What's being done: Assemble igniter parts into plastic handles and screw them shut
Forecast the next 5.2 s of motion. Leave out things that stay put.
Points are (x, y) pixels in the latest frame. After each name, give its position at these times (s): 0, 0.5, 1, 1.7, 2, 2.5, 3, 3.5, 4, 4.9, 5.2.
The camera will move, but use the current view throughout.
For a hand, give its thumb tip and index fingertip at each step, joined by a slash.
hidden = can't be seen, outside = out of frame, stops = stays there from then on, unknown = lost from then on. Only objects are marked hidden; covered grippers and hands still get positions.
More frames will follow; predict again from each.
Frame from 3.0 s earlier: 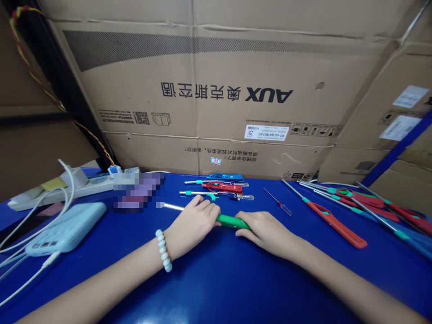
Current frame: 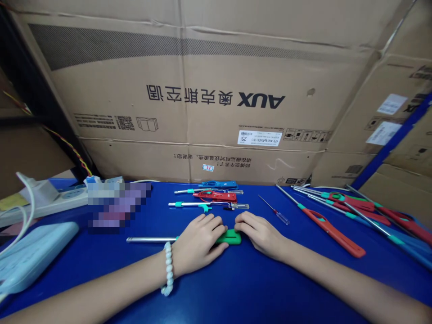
green utility lighter: (224, 237) (224, 236) (223, 234) (224, 234) (224, 234) (226, 235) (227, 237) (234, 245) stops
small screwdriver: (276, 212) (276, 212) (276, 212) (272, 208) (271, 195) (252, 211) (251, 213) (253, 219) (253, 221) (251, 224) (251, 225)
left hand: (228, 243)/(227, 235) (228, 242)/(227, 234) (227, 239)/(225, 231) (227, 239)/(226, 231) (227, 239)/(227, 229) (228, 241)/(227, 231) (230, 244)/(229, 233) (227, 249)/(241, 237) stops
right hand: (243, 229)/(235, 234) (242, 239)/(237, 241) (243, 235)/(237, 235) (271, 214)/(280, 214) (272, 195)/(276, 193) (256, 205)/(252, 209) (255, 208)/(252, 211) (257, 214)/(247, 204) (257, 218)/(243, 207) (255, 219)/(248, 216) (258, 220)/(242, 207)

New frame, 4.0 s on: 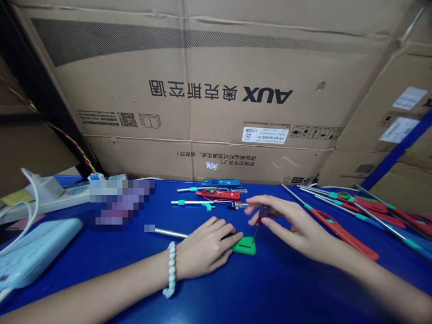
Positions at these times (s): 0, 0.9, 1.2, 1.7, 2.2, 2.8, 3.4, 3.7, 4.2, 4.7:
right hand: (263, 218)/(248, 206) (261, 218)/(253, 216) (264, 220)/(246, 206) (260, 223)/(243, 212) (259, 225)/(248, 216) (264, 222)/(245, 206) (262, 222)/(251, 217) (266, 221)/(246, 213) (262, 222)/(248, 218) (256, 225)/(255, 219)

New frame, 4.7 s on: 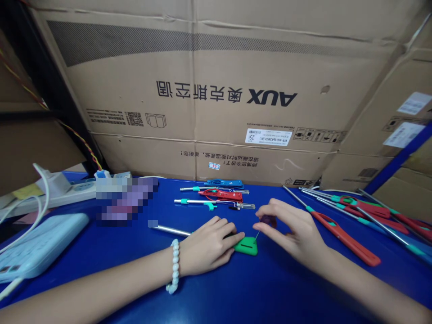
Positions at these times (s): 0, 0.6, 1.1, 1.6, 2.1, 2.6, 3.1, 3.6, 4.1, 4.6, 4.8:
green utility lighter: (240, 245) (241, 244) (241, 243) (245, 242) (252, 233) (291, 232) (324, 232) stops
small screwdriver: (261, 226) (261, 222) (265, 223) (289, 228) (284, 214) hidden hidden hidden hidden hidden (277, 200)
red handle cover half: (223, 193) (223, 193) (223, 193) (223, 193) (223, 193) (223, 193) (223, 193) (223, 193) (225, 194) (227, 205) (228, 210)
red handle base half: (225, 197) (225, 197) (225, 197) (225, 197) (225, 197) (225, 197) (225, 197) (225, 197) (225, 198) (227, 210) (229, 218)
metal nozzle tube with teal collar and wires: (190, 202) (190, 202) (190, 202) (190, 202) (190, 202) (190, 202) (190, 202) (190, 202) (185, 204) (179, 207) (182, 213)
teal plastic trigger: (210, 205) (210, 205) (210, 205) (210, 205) (210, 205) (210, 205) (210, 205) (210, 205) (210, 205) (208, 223) (208, 234)
left hand: (234, 248)/(247, 236) (233, 248)/(246, 237) (234, 247)/(246, 237) (238, 258)/(250, 251) (240, 288)/(247, 284) (240, 285)/(246, 285) (234, 261)/(243, 261) (210, 207)/(217, 203) (217, 195)/(218, 196) (217, 211)/(220, 211) (216, 220)/(220, 221)
right hand: (259, 225)/(258, 219) (262, 221)/(257, 218) (254, 227)/(263, 226) (252, 241)/(244, 240) (253, 235)/(256, 238) unknown

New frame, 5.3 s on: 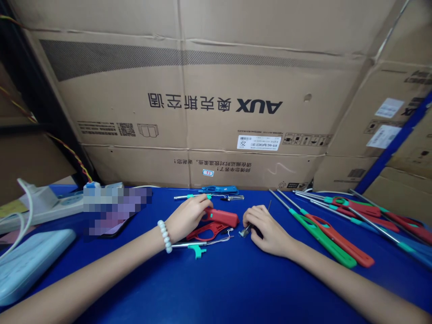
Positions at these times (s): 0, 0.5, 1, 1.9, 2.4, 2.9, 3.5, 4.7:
red handle cover half: (216, 217) (218, 220) (205, 200) (219, 211) (197, 215) stops
red handle base half: (211, 229) (211, 229) (216, 226) (222, 227) (220, 236) (229, 235) stops
small clear gas tank: (246, 231) (246, 232) (244, 235) (244, 235) (244, 235) (244, 235) hidden (253, 242)
left hand: (203, 210)/(210, 212) (205, 214)/(212, 215) (198, 200)/(204, 204) (220, 217)/(227, 219) (216, 227)/(226, 219) (233, 226)/(236, 224) (240, 225)/(241, 228) (230, 211)/(231, 215)
right hand: (257, 230)/(248, 231) (257, 231)/(248, 231) (249, 233)/(235, 231) (244, 230)/(239, 235) (242, 237)/(241, 243) (246, 224)/(243, 228) (241, 226)/(244, 235) (255, 240)/(257, 241)

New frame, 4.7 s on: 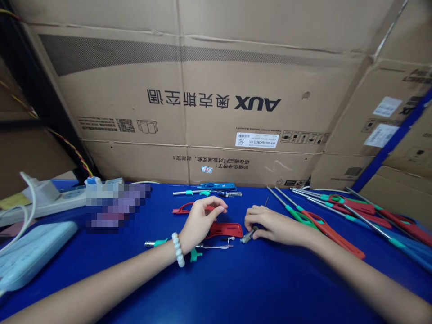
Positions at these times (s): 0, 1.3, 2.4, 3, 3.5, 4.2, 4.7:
small clear gas tank: (249, 236) (242, 221) (239, 225) (238, 226) (238, 217) stops
left hand: (226, 206)/(227, 210) (234, 219)/(232, 219) (235, 223)/(234, 224) (234, 225)/(235, 229) (234, 217)/(236, 215) (218, 238)/(220, 240) (231, 244)/(232, 248)
right hand: (251, 234)/(253, 235) (242, 222)/(243, 222) (239, 223)/(236, 230) (237, 227)/(240, 235) (241, 219)/(241, 227) (240, 222)/(235, 223) (241, 221)/(235, 220)

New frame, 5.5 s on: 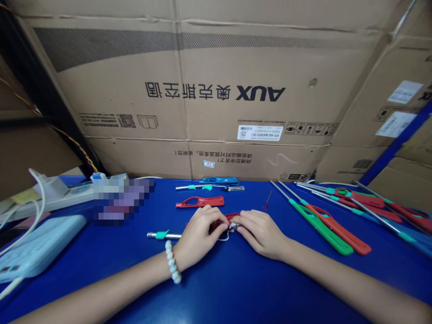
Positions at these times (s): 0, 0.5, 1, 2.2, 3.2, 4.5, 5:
metal nozzle tube with teal collar and wires: (171, 236) (169, 236) (167, 236) (166, 235) (187, 240) (177, 227) (180, 226)
small clear gas tank: (236, 226) (234, 228) (236, 226) (235, 228) (234, 228) (222, 217) (223, 220)
left hand: (229, 223)/(230, 230) (228, 225)/(227, 231) (227, 225)/(227, 231) (227, 225)/(226, 234) (192, 229)/(197, 232) (183, 227)/(194, 227) (183, 225)/(194, 227)
right hand: (239, 228)/(233, 225) (238, 231)/(232, 227) (237, 228)/(231, 222) (237, 229)/(236, 231) (234, 232)/(232, 228) (228, 218)/(223, 219) (229, 221)/(226, 225)

